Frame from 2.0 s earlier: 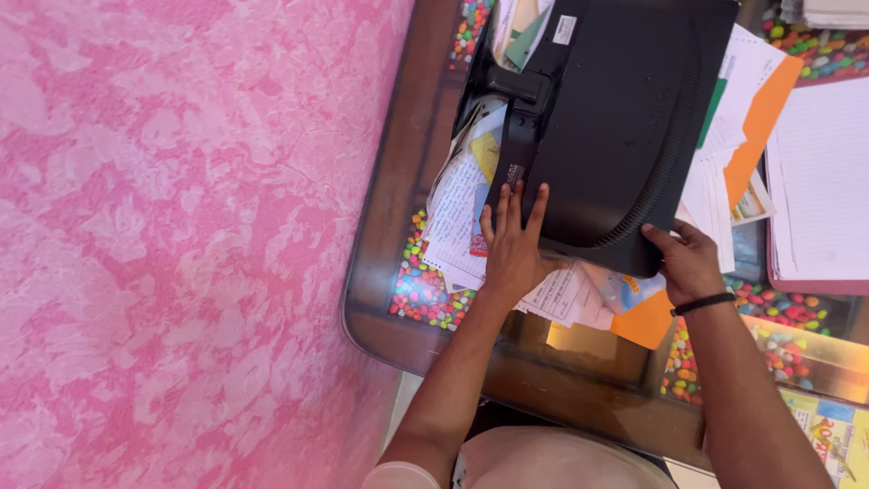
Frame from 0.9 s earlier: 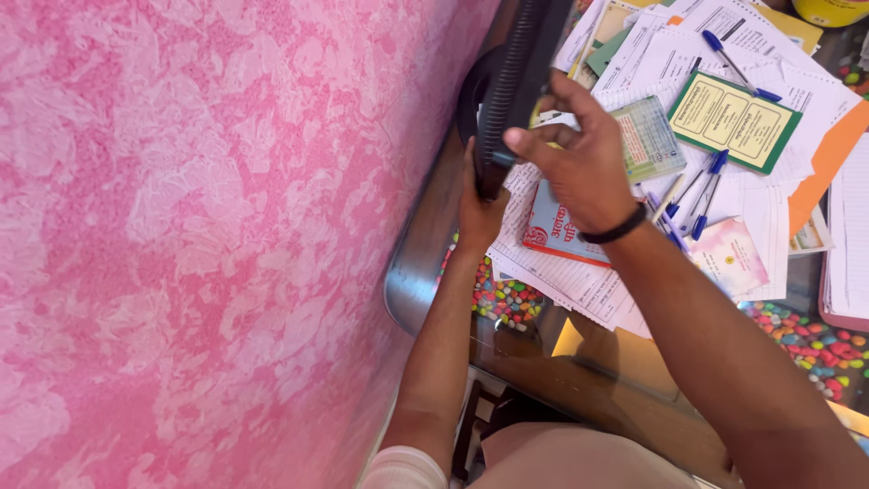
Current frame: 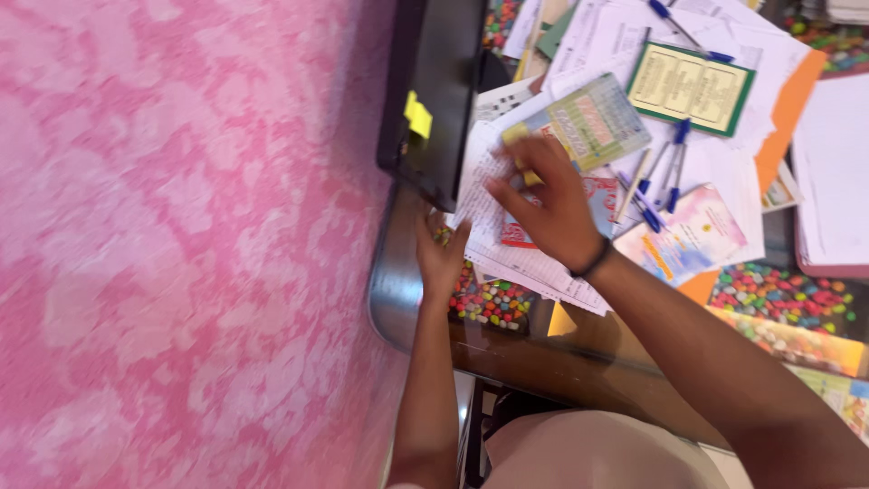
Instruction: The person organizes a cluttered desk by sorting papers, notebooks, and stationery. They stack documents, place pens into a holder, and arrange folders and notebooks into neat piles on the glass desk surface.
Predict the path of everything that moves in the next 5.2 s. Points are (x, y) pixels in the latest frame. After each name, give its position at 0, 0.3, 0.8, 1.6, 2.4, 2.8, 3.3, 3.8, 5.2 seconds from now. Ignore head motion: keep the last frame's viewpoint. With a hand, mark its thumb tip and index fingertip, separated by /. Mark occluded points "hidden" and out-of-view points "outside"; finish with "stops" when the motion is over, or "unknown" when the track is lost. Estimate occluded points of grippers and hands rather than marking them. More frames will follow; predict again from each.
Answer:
light blue book with red lettering: (592, 206) (592, 206) (589, 197) (561, 39) (577, 11) (621, 10) (660, 36) (661, 32) (615, 260)
yellow and green printed book: (581, 125) (581, 125) (581, 125) hidden (577, 26) (581, 40) (620, 46) (620, 48) (611, 291)
green book with cream label: (690, 88) (690, 88) (690, 88) (690, 88) (690, 88) (690, 88) hidden hidden (627, 222)
left hand: (469, 222)/(443, 207) (485, 258)/(472, 247) (498, 225)/(481, 218) (519, 135)/(509, 129) (542, 131)/(529, 111) (577, 125)/(573, 100) (622, 94)/(619, 88) (624, 93)/(619, 90) (571, 283)/(580, 253)
right hand: (496, 190)/(506, 160) (606, 260)/(606, 251) (582, 246)/(592, 232) (591, 132)/(598, 118) (605, 127)/(617, 103) (640, 155)/(645, 137) (683, 117)/(683, 124) (681, 110)/(697, 115) (639, 340)/(656, 309)

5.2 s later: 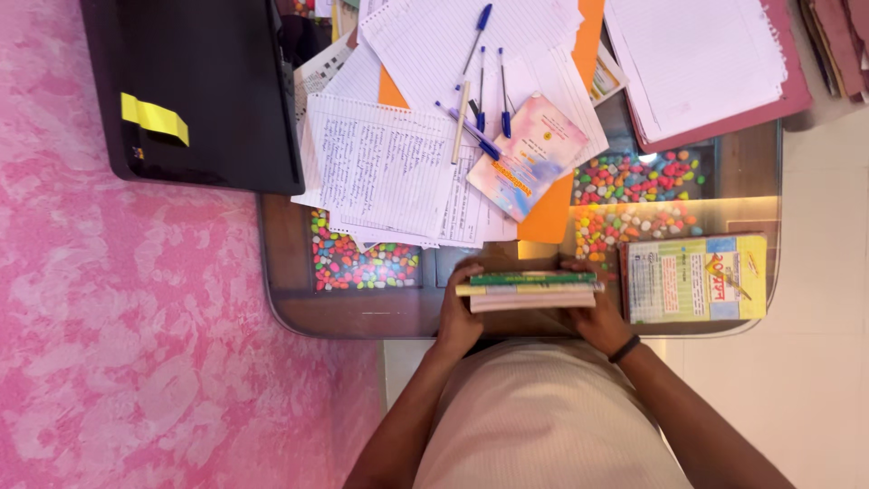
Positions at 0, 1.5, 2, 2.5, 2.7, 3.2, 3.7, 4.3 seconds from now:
light blue book with red lettering: (532, 302) (493, 326) (493, 326) hidden hidden hidden hidden hidden
yellow and green printed book: (527, 289) (539, 272) stops
pastel pink and blue booklet: (527, 156) (484, 183) (497, 283) (482, 338) (480, 357) (582, 317) stops
left hand: (483, 297)/(476, 269) (463, 229)/(445, 222) (439, 318)/(427, 289) (425, 393)/(407, 358) (425, 420)/(406, 383) (577, 487)/(561, 458) (716, 436)/(698, 407) (790, 245)/(750, 228)
right hand: (566, 303)/(570, 274) (514, 165)/(527, 148) (542, 302)/(549, 294) (524, 368)/(535, 356) (527, 404)/(536, 383) (690, 476)/(680, 457) (780, 405)/(766, 387) (824, 180)/(796, 176)

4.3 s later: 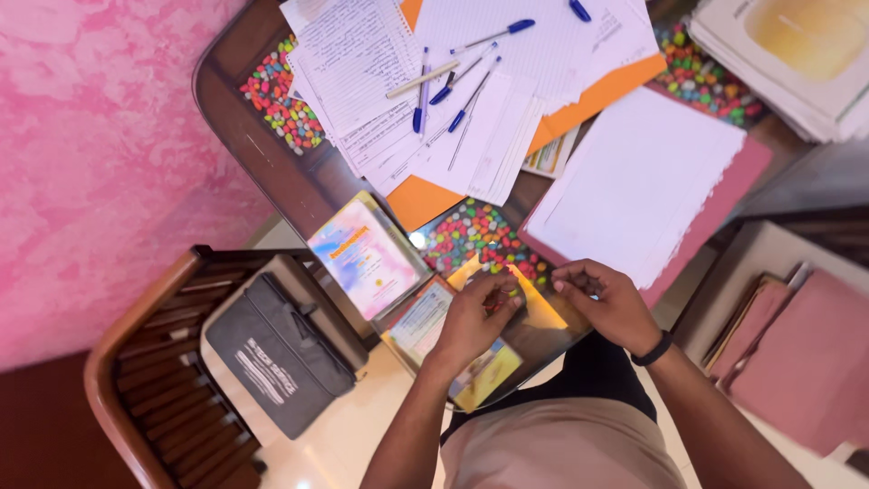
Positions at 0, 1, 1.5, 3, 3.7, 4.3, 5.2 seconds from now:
maroon folder: (706, 224) (660, 300) (673, 294) stops
stack of blank lined sheets: (635, 183) (613, 234) (636, 231) stops
white pen: (422, 79) (422, 79) (422, 79) outside outside stops
lavender pen with blue cap: (421, 92) (421, 92) (450, 75) (695, 69) (695, 69) (627, 143) (633, 153)
clear pen with blue cap: (494, 35) (494, 35) (494, 35) outside outside hidden hidden
clear pen with blue cap: (472, 95) (472, 95) (472, 95) (472, 95) (472, 95) (603, 162) (693, 129)
left hand: (515, 303)/(510, 280) (535, 247)/(502, 233) (469, 108)/(465, 82) outside outside (605, 179)/(593, 163) (618, 173)/(615, 159)
right hand: (560, 286)/(554, 276) (673, 197)/(685, 162) (610, 56)/(607, 31) outside outside (670, 137)/(655, 125) (724, 121)/(724, 104)

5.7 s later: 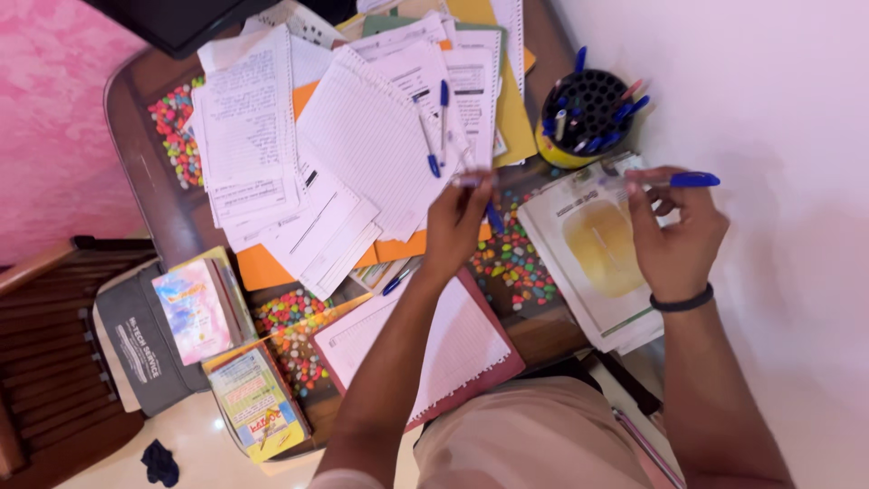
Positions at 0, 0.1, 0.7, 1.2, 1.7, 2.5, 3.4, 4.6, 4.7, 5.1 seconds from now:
bunch of loose handwritten and printed papers: (278, 149) (278, 149) (278, 149) (278, 149) (278, 149) (278, 149) (278, 149) (278, 149) (278, 149) (299, 162)
lavender pen with blue cap: (478, 190) (514, 147) (544, 84) (536, 58) (587, 46) hidden hidden hidden hidden hidden
clear pen with blue cap: (675, 181) (699, 144) (643, 69) (633, 70) (634, 74) hidden hidden hidden hidden hidden
clear pen with blue cap: (398, 280) (398, 280) (398, 280) (398, 280) (398, 280) (398, 280) (416, 291) hidden hidden hidden
clear pen with blue cap: (428, 145) (428, 145) (428, 145) (428, 145) (428, 145) (428, 145) (428, 145) (428, 145) (428, 145) (448, 122)
left hand: (484, 188)/(492, 178) (511, 140)/(518, 128) (542, 110)/(549, 96) (537, 64)/(537, 46) (587, 68)/(579, 67) (439, 298)/(438, 295) (415, 299)/(397, 271) (471, 240)/(462, 226) (405, 237)/(388, 222) (370, 250)/(340, 232)
right hand: (632, 184)/(645, 176) (651, 151)/(668, 142) (617, 90)/(631, 78) (610, 97)/(626, 87) (610, 100)/(624, 86) (488, 255)/(491, 248) (425, 311)/(425, 302) (523, 254)/(521, 245) (494, 243)/(490, 231) (387, 187)/(382, 165)

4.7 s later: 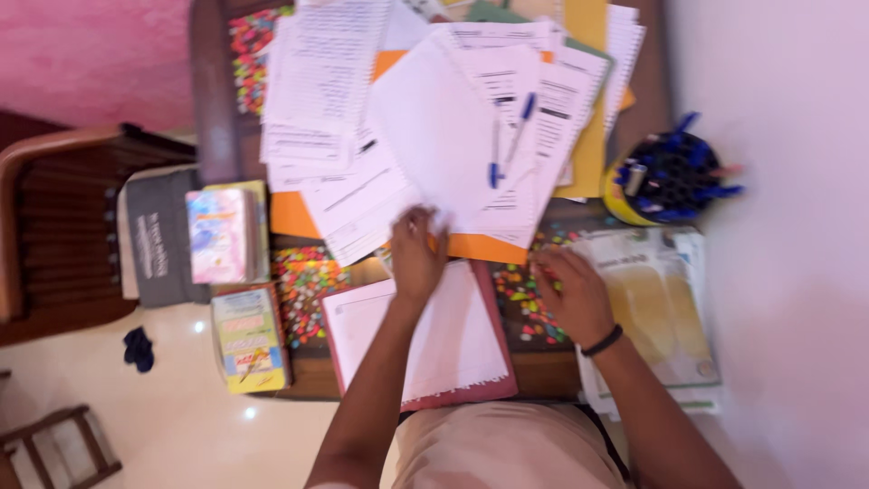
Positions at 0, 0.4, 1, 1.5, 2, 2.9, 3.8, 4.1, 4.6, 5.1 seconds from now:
bunch of loose handwritten and printed papers: (360, 115) (367, 118) (385, 120) (389, 150) (428, 172) (466, 156) (487, 160) (493, 160) (500, 154) (435, 245)
clear pen with blue cap: (521, 129) (509, 108) (569, 100) (610, 139) stops
clear pen with blue cap: (494, 156) (526, 135) (569, 106) (599, 172) stops
left hand: (445, 230)/(434, 210) (404, 228)/(381, 201) (324, 138)/(295, 114) (315, 187)/(282, 171) (350, 182)/(319, 168) (399, 198)/(375, 169) (435, 193)/(414, 161) (453, 204)/(427, 164) (446, 188)/(434, 158) (359, 275)/(358, 235)
right hand: (535, 270)/(535, 257) (442, 173)/(444, 149) (474, 134)/(488, 119) (443, 118)/(467, 104) (448, 169)/(458, 154) (488, 169)/(516, 124) (513, 166)/(519, 141) (525, 171)/(535, 139) (533, 158)/(542, 131) (473, 269)/(471, 248)

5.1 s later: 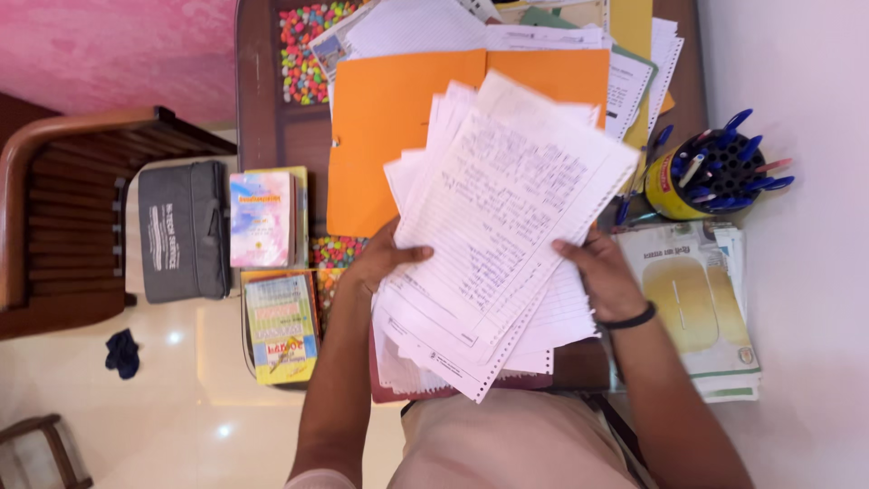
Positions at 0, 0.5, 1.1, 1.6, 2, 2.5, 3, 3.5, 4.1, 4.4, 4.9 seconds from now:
bunch of loose handwritten and printed papers: (500, 231) (501, 278) (504, 299) (460, 340) (436, 341) (453, 334) (451, 339) (455, 336) (478, 356) (464, 337) (446, 325)
left hand: (433, 253)/(425, 217) (447, 307)/(440, 278) (390, 336)/(406, 279) (380, 356)/(380, 335) (363, 345)/(346, 319) (363, 338)/(343, 311) (382, 338)/(356, 312) (395, 344)/(373, 316) (382, 366)/(379, 356) (368, 353)/(351, 337) (364, 328)/(356, 303)
right hand: (555, 248)/(550, 229) (535, 304)/(529, 277) (545, 335)/(533, 301) (458, 385)/(457, 359) (496, 402)/(498, 400) (552, 332)/(573, 317) (537, 322)/(567, 303) (518, 325)/(532, 295) (533, 346)/(535, 317) (520, 346)/(533, 322) (504, 344)/(517, 324)

